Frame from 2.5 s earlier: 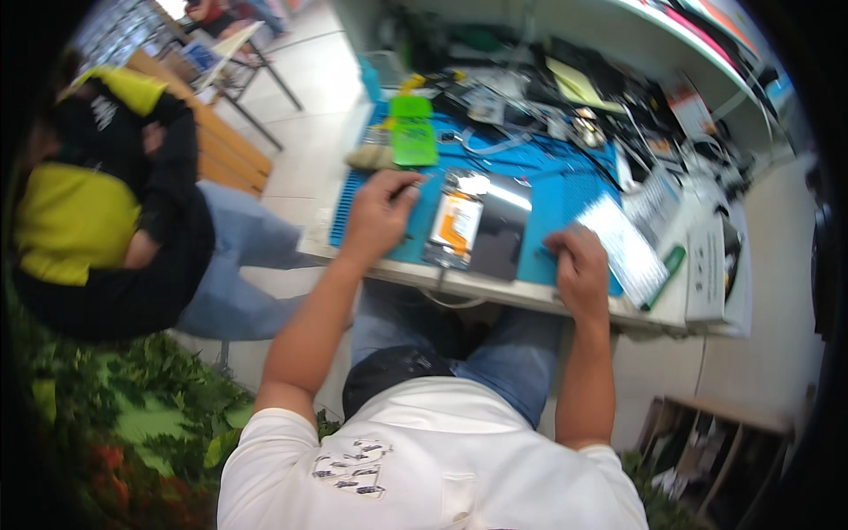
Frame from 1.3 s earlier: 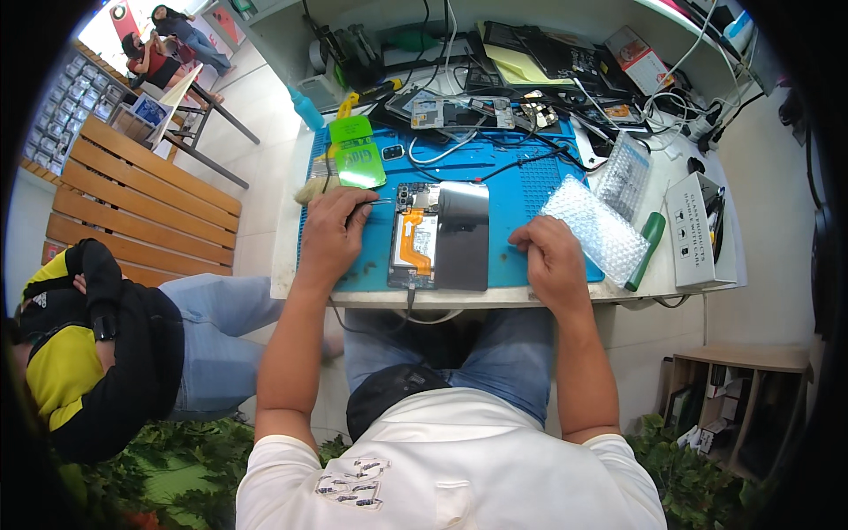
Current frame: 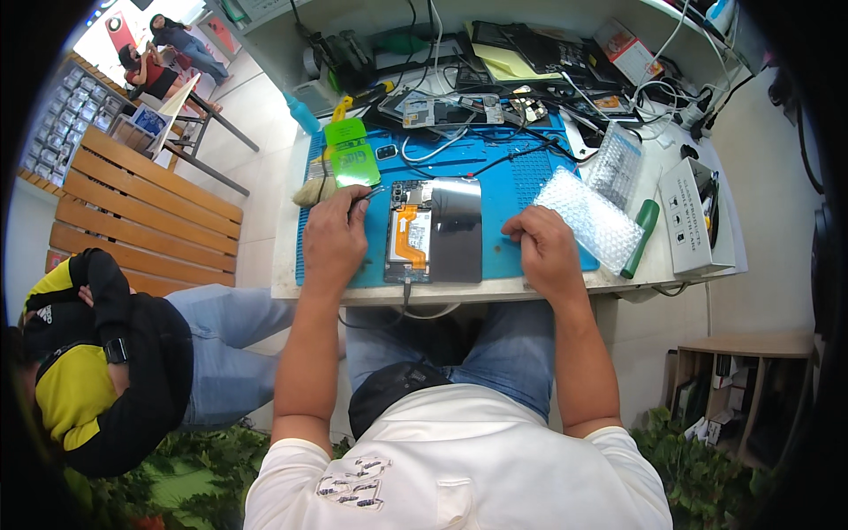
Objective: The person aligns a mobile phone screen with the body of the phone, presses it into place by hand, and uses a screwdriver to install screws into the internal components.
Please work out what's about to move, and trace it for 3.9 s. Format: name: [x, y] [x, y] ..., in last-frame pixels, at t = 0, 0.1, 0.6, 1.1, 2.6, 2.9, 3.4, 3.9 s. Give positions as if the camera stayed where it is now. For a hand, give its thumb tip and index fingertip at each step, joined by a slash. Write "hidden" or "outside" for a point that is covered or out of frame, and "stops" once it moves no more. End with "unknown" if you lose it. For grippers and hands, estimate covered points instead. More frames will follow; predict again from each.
metal tweezers: [370, 193] [359, 190] [346, 209] stops
left hand: [363, 203]/[364, 191] [355, 196]/[352, 184] [350, 208]/[342, 202] stops
right hand: [527, 233]/[511, 232] [526, 234]/[512, 233] [526, 231]/[512, 230] [526, 232]/[512, 231] [522, 241]/[484, 188] [523, 242]/[482, 194] [524, 241]/[483, 204] [520, 242]/[477, 217]

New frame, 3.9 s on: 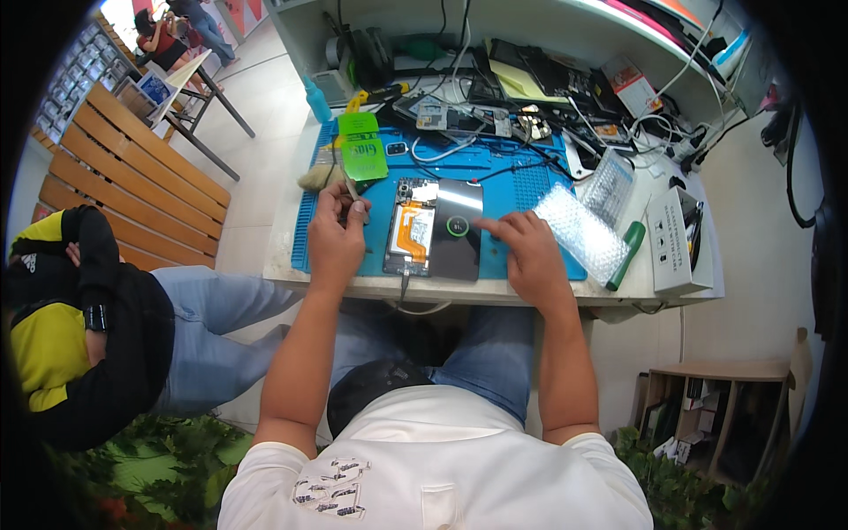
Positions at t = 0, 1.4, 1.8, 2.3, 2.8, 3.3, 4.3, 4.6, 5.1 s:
right hand: [515, 249]/[478, 220] [525, 248]/[497, 224] stops

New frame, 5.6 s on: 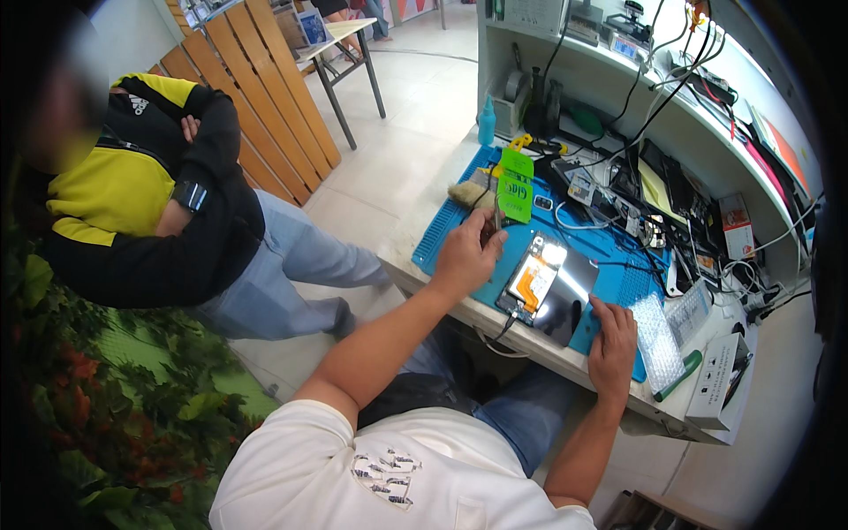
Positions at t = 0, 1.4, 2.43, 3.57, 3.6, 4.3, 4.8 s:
left hand: [504, 234]/[499, 219] [491, 232]/[488, 214] [494, 229]/[488, 213] [504, 233]/[492, 201] [504, 233]/[492, 201] [492, 227]/[489, 211] [496, 230]/[491, 214]
right hand: [605, 336]/[593, 298] [600, 336]/[591, 301] [592, 334]/[574, 304] [600, 337]/[594, 303] stops

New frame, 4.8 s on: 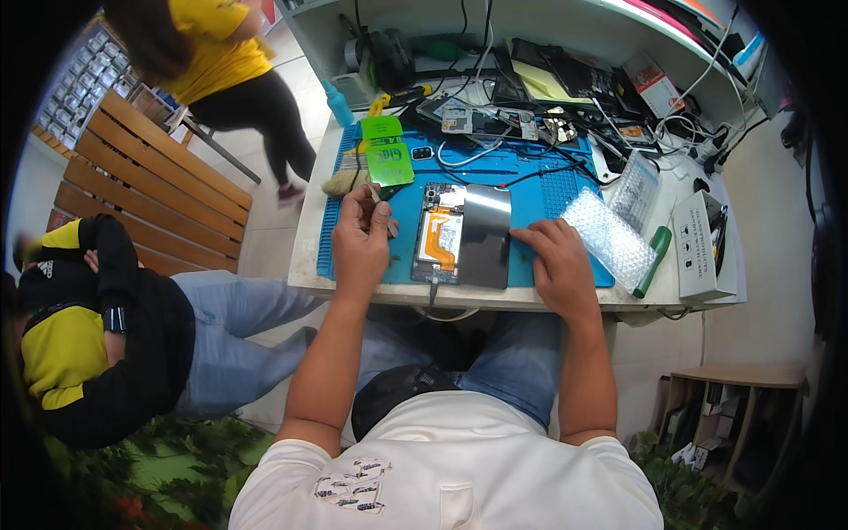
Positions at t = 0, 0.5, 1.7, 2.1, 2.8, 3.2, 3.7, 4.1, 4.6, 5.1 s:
metal tweezers: [378, 201] [384, 209] [386, 201] [390, 201] [392, 195] [390, 198] [391, 196] [401, 199] stops
left hand: [386, 203]/[376, 189] [391, 211]/[381, 196] [392, 203]/[385, 185] [395, 205]/[399, 199] [399, 186]/[403, 217] [396, 186]/[400, 225] [387, 193]/[410, 201] [399, 205]/[405, 194] stops

